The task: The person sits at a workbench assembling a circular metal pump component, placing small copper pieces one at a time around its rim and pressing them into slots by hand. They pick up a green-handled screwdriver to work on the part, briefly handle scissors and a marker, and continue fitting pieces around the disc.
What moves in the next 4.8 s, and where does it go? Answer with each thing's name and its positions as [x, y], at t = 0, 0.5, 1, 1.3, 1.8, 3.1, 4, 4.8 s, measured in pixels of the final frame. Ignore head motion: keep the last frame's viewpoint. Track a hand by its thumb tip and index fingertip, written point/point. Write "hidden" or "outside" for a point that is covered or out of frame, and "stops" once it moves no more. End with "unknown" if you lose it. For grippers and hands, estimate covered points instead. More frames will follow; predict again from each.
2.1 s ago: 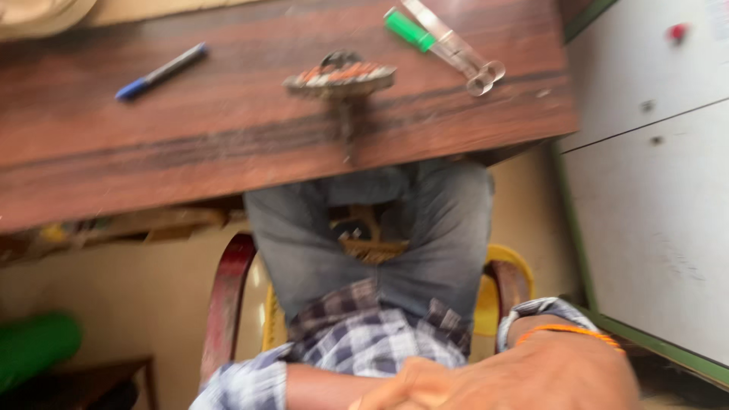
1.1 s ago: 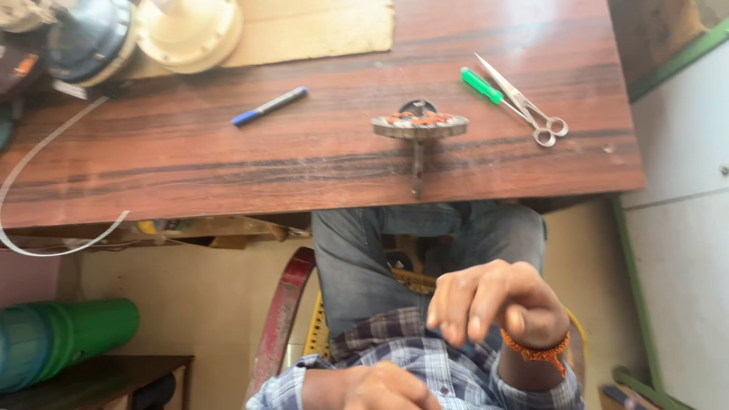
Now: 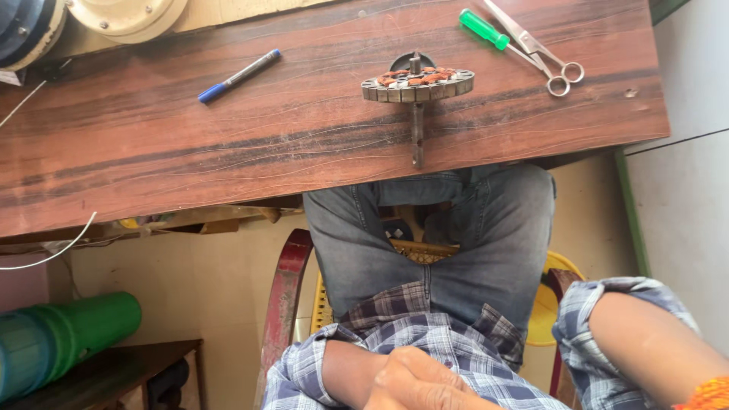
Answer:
circular metal stator with copper coils and shaft: [417, 87] [417, 87] [417, 87] [417, 87] [422, 88] [424, 84] [430, 76] [437, 81]

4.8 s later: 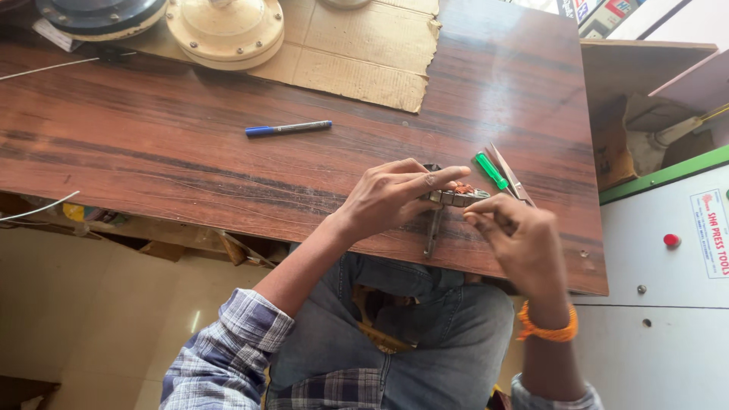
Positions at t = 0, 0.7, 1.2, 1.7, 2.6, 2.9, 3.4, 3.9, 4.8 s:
left hand: [437, 206]/[463, 160] [445, 234]/[443, 225] [443, 213]/[441, 214] [462, 217]/[479, 174] [450, 211]/[475, 147] [442, 210]/[474, 176] [432, 236]/[450, 225] [441, 218]/[433, 218] [444, 212]/[482, 171]
right hand: [473, 216]/[473, 210] [471, 258]/[472, 249] [462, 170]/[461, 166] [504, 172]/[504, 171] [473, 223]/[470, 217] [441, 236]/[441, 231] [460, 268]/[462, 260] [459, 200]/[463, 194] [510, 181]/[508, 182]

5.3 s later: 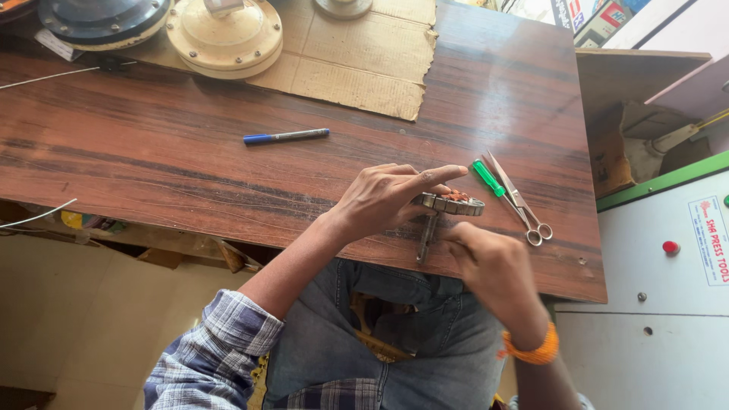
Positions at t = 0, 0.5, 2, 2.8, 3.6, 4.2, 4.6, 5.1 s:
left hand: [430, 215]/[459, 165] [429, 237]/[432, 229] [439, 214]/[462, 157] [434, 231]/[431, 228] [443, 214]/[450, 194] [437, 214]/[462, 163] [426, 215]/[455, 213] [434, 232]/[430, 225]
right hand: [449, 242]/[449, 234] [468, 267]/[469, 258] [485, 243]/[482, 233] [465, 245]/[469, 240] [488, 182]/[489, 179] [461, 244]/[456, 233] [444, 243]/[436, 236] [463, 224]/[466, 220]

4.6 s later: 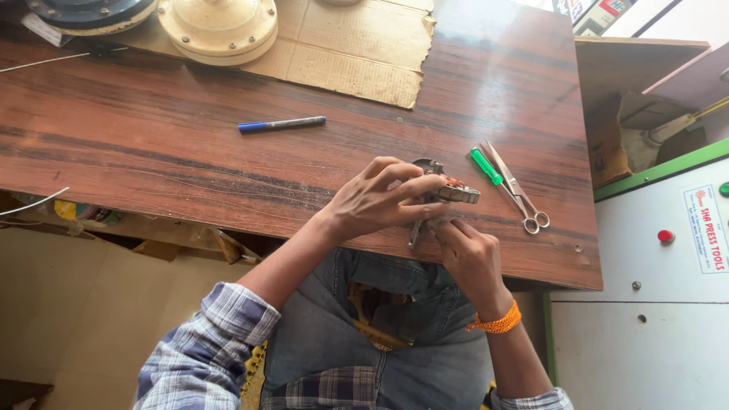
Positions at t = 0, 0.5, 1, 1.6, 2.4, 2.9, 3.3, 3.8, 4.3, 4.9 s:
left hand: [423, 205]/[453, 202] [432, 221]/[428, 215] [432, 201]/[426, 208] [430, 210]/[463, 165] [428, 230]/[430, 221] [425, 207]/[414, 208] [434, 203]/[423, 205] [435, 207]/[474, 167] [427, 192]/[459, 160] [428, 215]/[437, 206]
right hand: [441, 233]/[434, 226] [461, 213]/[464, 208] [461, 168]/[461, 168] [492, 189]/[484, 191] [440, 249]/[437, 240] [452, 172]/[452, 166] [457, 168]/[458, 167] [506, 177]/[504, 176] [447, 236]/[448, 234] [469, 226]/[468, 221]

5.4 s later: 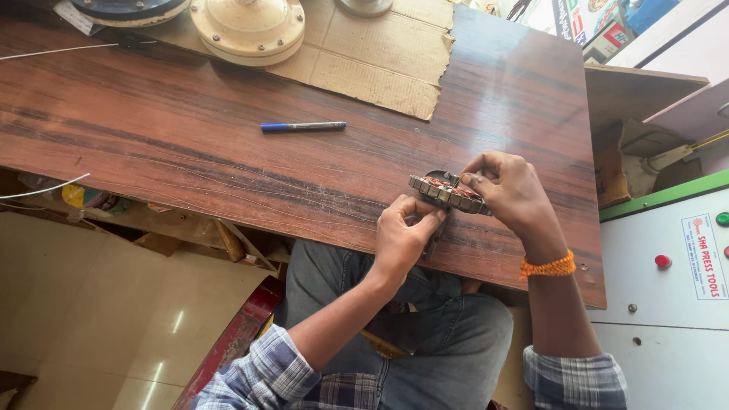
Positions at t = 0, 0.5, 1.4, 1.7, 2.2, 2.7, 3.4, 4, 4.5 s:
left hand: [441, 216]/[439, 219] [457, 222]/[493, 188] [432, 214]/[462, 199] [431, 229]/[443, 220] [440, 213]/[429, 212] [444, 214]/[432, 216] [446, 212]/[475, 148] [437, 219]/[461, 211] [437, 225]/[429, 222]
right hand: [467, 179]/[467, 179] [505, 193]/[503, 194] [449, 240]/[445, 232] [441, 276]/[439, 269] [467, 176]/[471, 173] [475, 172]/[477, 168] [504, 212]/[500, 205] [450, 244]/[447, 238] [466, 219]/[471, 214]

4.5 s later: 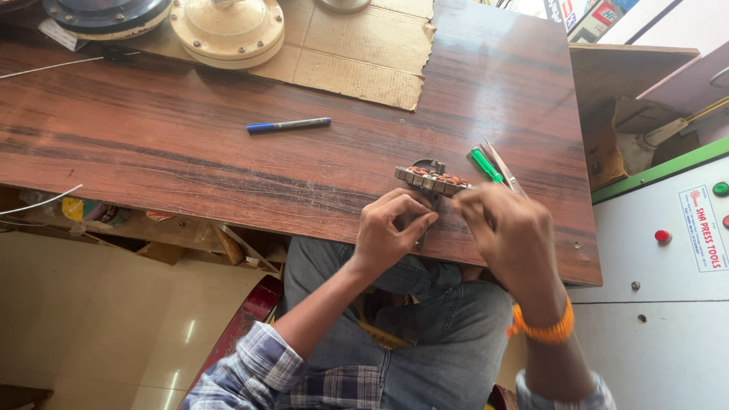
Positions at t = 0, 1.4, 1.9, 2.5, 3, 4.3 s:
left hand: [431, 213]/[423, 212] [429, 200]/[461, 152] [434, 227]/[449, 212] [430, 207]/[428, 211] [430, 199]/[427, 201] [421, 198]/[451, 176]
right hand: [457, 205]/[462, 200] [458, 224]/[455, 214] [448, 243]/[446, 233] [447, 171]/[448, 165] [463, 167]/[466, 162] [440, 227]/[437, 221]

